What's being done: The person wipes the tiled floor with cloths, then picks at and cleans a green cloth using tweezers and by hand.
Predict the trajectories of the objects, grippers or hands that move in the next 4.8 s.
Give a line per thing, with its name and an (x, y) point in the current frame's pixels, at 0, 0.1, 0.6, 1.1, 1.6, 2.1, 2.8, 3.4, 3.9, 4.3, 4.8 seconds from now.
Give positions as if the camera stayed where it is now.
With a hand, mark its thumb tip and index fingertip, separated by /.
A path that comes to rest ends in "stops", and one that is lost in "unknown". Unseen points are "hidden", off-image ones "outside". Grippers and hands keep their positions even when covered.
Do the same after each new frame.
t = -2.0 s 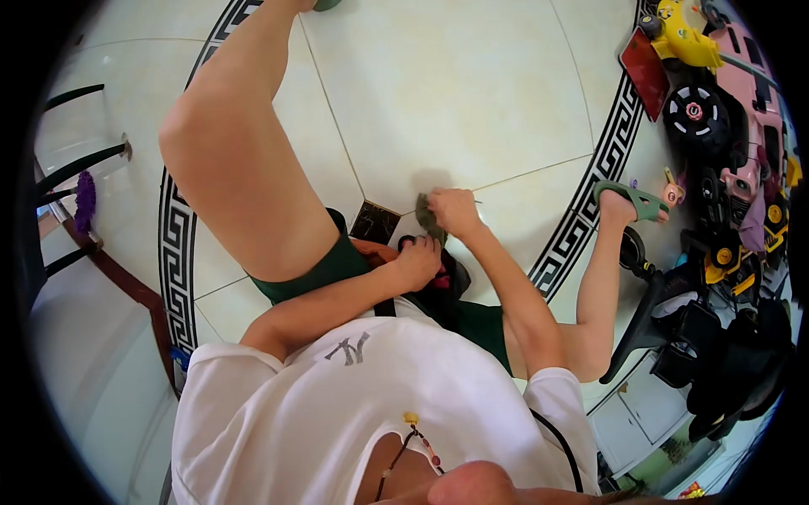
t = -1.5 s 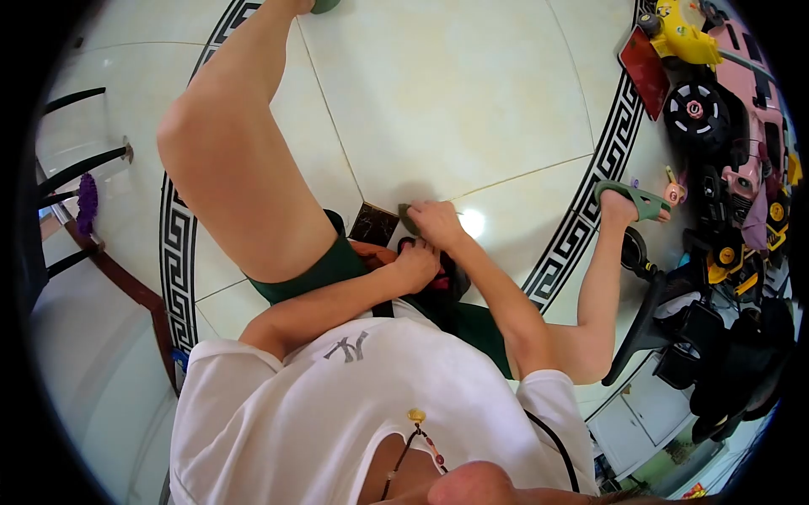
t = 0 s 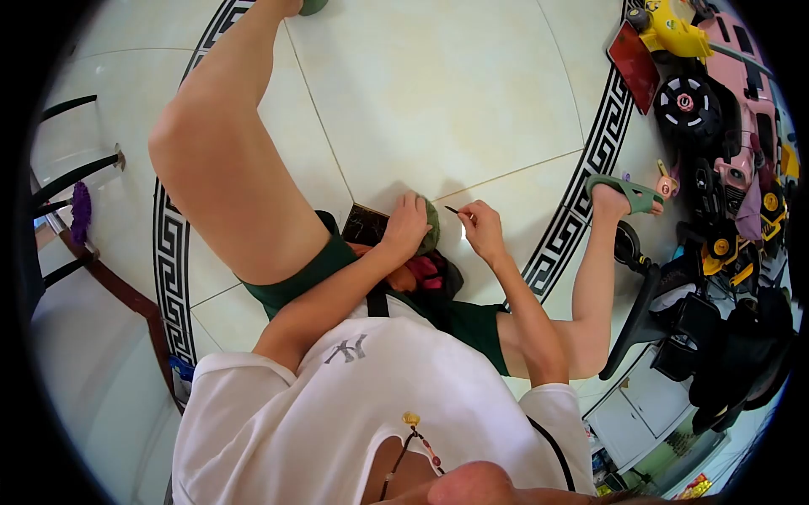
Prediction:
green cloth: (430, 229) (429, 232) (429, 227) (461, 211) (423, 224) (433, 222) (543, 168) (566, 156) (568, 110) (565, 105) (553, 158)
metal tweezers: (454, 211) (454, 212) (439, 208) (478, 186) (467, 196) (485, 205) (567, 155) (586, 150) (577, 93) (576, 92) (569, 161)
left hand: (426, 225)/(421, 207) (425, 223)/(421, 210) (419, 213)/(419, 215) (449, 239)/(449, 235) (454, 260)/(451, 267) (449, 262)/(448, 267) (454, 250)/(452, 261) (457, 247)/(454, 257) (454, 245)/(453, 252) (454, 244)/(453, 252) (458, 252)/(457, 260)
right hand: (462, 216)/(461, 215) (461, 216)/(461, 214) (438, 211)/(440, 209) (482, 188)/(488, 187) (421, 208)/(430, 204) (437, 204)/(447, 203) (571, 158)/(576, 160) (588, 152)/(592, 158) (578, 93)/(581, 99) (577, 93)/(581, 98) (570, 160)/(574, 165)

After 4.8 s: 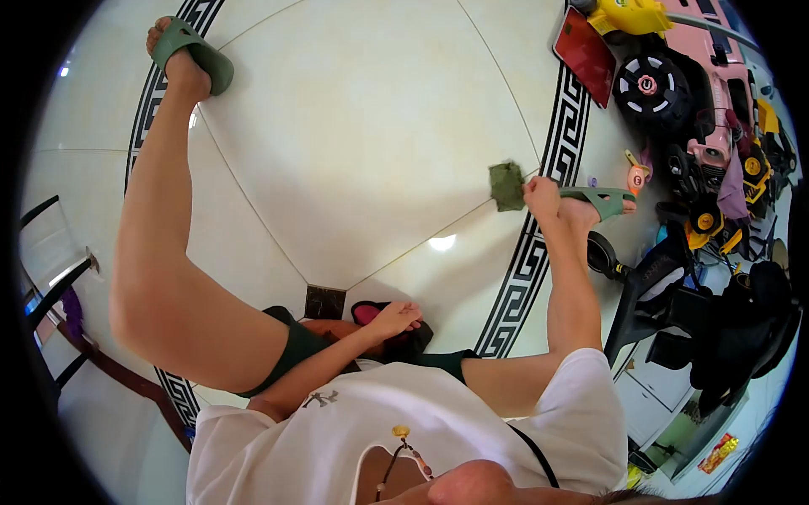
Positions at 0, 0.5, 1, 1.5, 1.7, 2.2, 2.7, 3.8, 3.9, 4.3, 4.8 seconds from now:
green cloth: (507, 186) (413, 265) (392, 280) (407, 274) (413, 271) (402, 280) (352, 290) (315, 297) (314, 296) (300, 291) (243, 212)
metal tweezers: (525, 186) (469, 258) (424, 271) (422, 254) (428, 249) (399, 260) hidden hidden hidden hidden hidden
left hand: (419, 311)/(420, 317) (419, 320)/(419, 317) (410, 320)/(408, 309) (400, 315)/(400, 289) (405, 319)/(406, 290) (403, 333)/(400, 302) (383, 336)/(379, 313) (344, 338)/(329, 328) (343, 341)/(331, 334) (343, 344)/(334, 339) (334, 346)/(333, 338)
right hand: (525, 185)/(531, 189) (421, 250)/(430, 251) (426, 272)/(425, 270) (427, 258)/(429, 258) (430, 251)/(435, 252) (403, 263)/(409, 262) (356, 290)/(364, 287) (317, 286)/(329, 291) (316, 285)/(328, 291) (297, 267)/(310, 275) (238, 182)/(252, 183)

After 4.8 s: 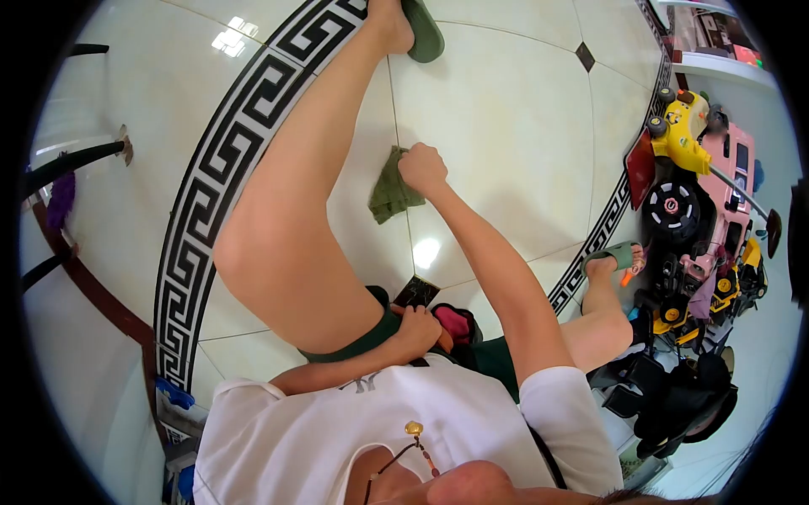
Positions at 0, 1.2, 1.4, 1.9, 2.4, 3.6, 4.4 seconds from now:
green cloth: (392, 187) (376, 137) (377, 183) (377, 149) (382, 174) (405, 244) (430, 288)
metal tweezers: hidden hidden hidden hidden hidden (458, 309) (520, 318)
left hand: (426, 335)/(425, 327) (428, 334)/(428, 327) (429, 333)/(430, 327) (430, 333)/(431, 328) (437, 335)/(427, 328) (417, 227)/(413, 219) (424, 279)/(431, 274)
right hand: (405, 158)/(412, 165) (398, 110)/(404, 115) (406, 170)/(413, 176) (402, 121)/(404, 125) (408, 191)/(414, 197) (454, 311)/(444, 323) (521, 321)/(503, 331)

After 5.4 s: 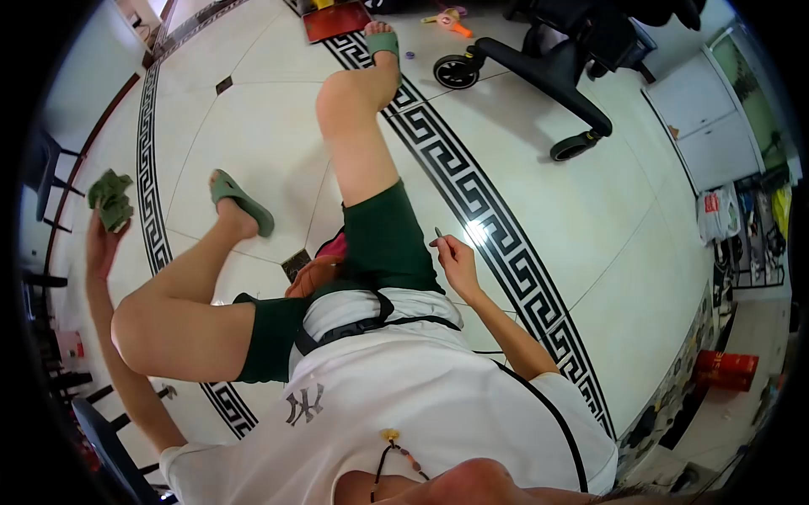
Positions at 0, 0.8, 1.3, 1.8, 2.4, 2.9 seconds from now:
green cloth: (110, 199) (183, 234) (240, 183) (253, 175) (227, 178) (189, 222)
black stroller: (588, 44) (588, 44) outside outside (651, 32) (651, 32)
left hand: (98, 209)/(112, 196) (183, 251)/(201, 242) (233, 174)/(250, 177) (243, 167)/(261, 172) (215, 172)/(237, 170) (172, 211)/(185, 205)
right hand: (439, 240)/(432, 246) (495, 116)/(494, 111) (471, 54)/(466, 43) (538, 101)/(536, 89) (411, 153)/(398, 143) (379, 169)/(372, 164)

